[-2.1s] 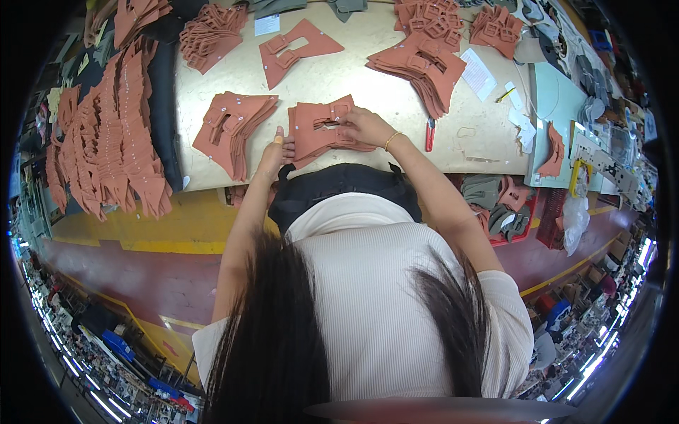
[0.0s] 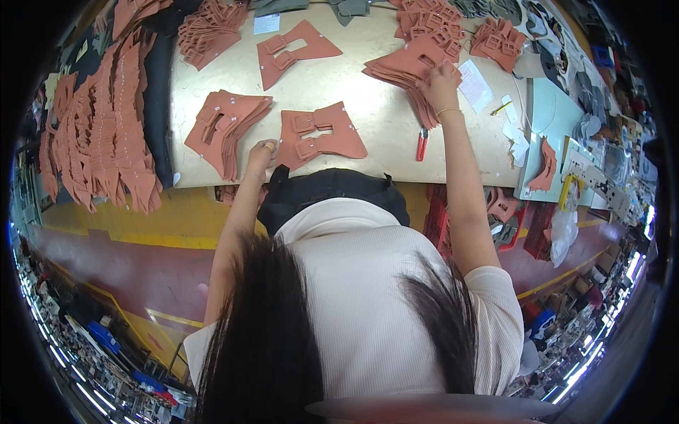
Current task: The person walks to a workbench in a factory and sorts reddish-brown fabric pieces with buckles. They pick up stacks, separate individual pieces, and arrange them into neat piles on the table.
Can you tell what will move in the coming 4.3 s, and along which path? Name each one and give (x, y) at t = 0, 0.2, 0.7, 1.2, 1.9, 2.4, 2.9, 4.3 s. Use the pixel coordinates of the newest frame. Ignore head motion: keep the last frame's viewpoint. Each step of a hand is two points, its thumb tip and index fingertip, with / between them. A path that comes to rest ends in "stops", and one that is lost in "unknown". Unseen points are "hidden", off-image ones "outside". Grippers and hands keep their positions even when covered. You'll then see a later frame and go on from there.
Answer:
reddish-brown buckled fabric pieces: (321, 134) (321, 134) (321, 134) (312, 131) (313, 123) (357, 76) (422, 63) (425, 65)
reddish-brown buckled fabric pieces: hidden hidden hidden hidden (309, 144) (309, 144) (309, 144) (318, 127)
left hand: (270, 143)/(276, 142) (275, 143)/(280, 144) (270, 145)/(279, 144) (271, 143)/(280, 145) (280, 129)/(285, 127) (265, 129)/(273, 127) (278, 153)/(283, 153) (283, 135)/(291, 134)
right hand: (419, 84)/(428, 70) (407, 87)/(415, 72) (321, 151)/(321, 142) (327, 138)/(324, 129) (319, 142)/(321, 125) (370, 77)/(380, 58) (436, 91)/(445, 76) (330, 124)/(322, 106)

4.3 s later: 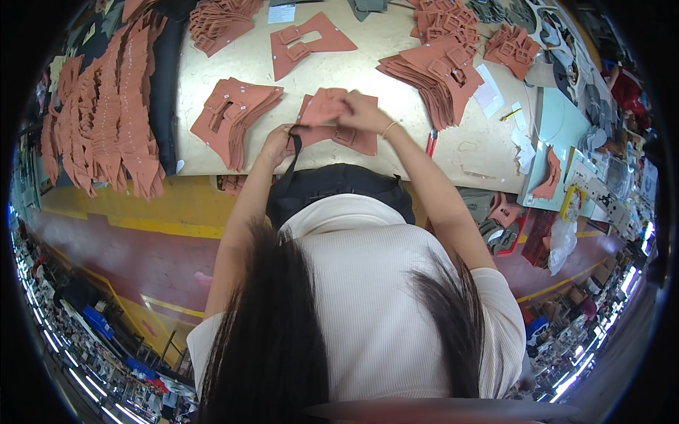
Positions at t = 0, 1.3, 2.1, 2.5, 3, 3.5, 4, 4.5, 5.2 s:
reddish-brown buckled fabric pieces: (332, 121) (367, 84) (442, 59) (456, 75) stops
single reddish-brown piece with two buckles: (308, 42) (308, 42) (311, 38) (311, 48) (359, 135) (431, 184) (508, 206) (537, 167) (578, 170)
left hand: (292, 127)/(299, 127) (286, 101)/(297, 105) (301, 70)/(296, 61) (304, 69)/(300, 63) (338, 145)/(348, 126) (391, 172)/(415, 160) (469, 182)/(460, 172) (541, 156)/(534, 140) (566, 175)/(566, 154)
right hand: (341, 119)/(333, 100) (382, 95)/(383, 76) (442, 86)/(446, 69) (408, 92)/(418, 76) (375, 129)/(383, 125) (430, 178)/(423, 172) (502, 199)/(498, 200) (518, 184)/(513, 171) (621, 239)/(633, 254)

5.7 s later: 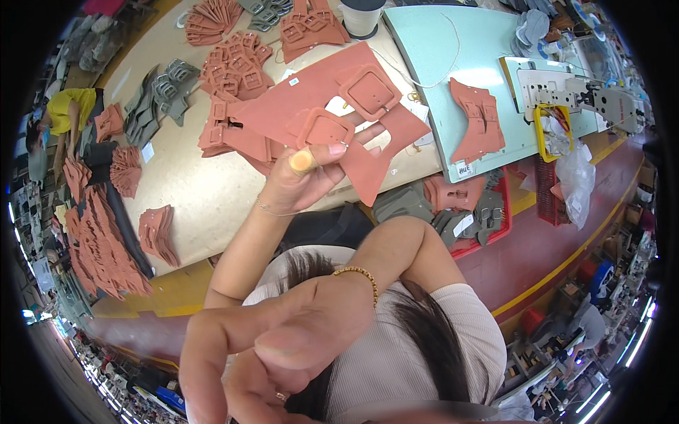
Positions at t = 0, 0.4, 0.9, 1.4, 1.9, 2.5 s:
single reddish-brown piece with two buckles: (337, 114) (349, 129) (343, 125) (342, 122) (339, 121) (318, 119)
left hand: (342, 146)/(351, 107) (296, 116)/(338, 85) (285, 110)/(321, 78) (294, 114)/(328, 83) (298, 119)/(327, 84) (319, 139)/(330, 91)
right hand: (240, 320)/(178, 415) (239, 344)/(140, 411) (258, 352)/(143, 386) (260, 331)/(156, 414) (247, 347)/(151, 403) (274, 365)/(154, 394)

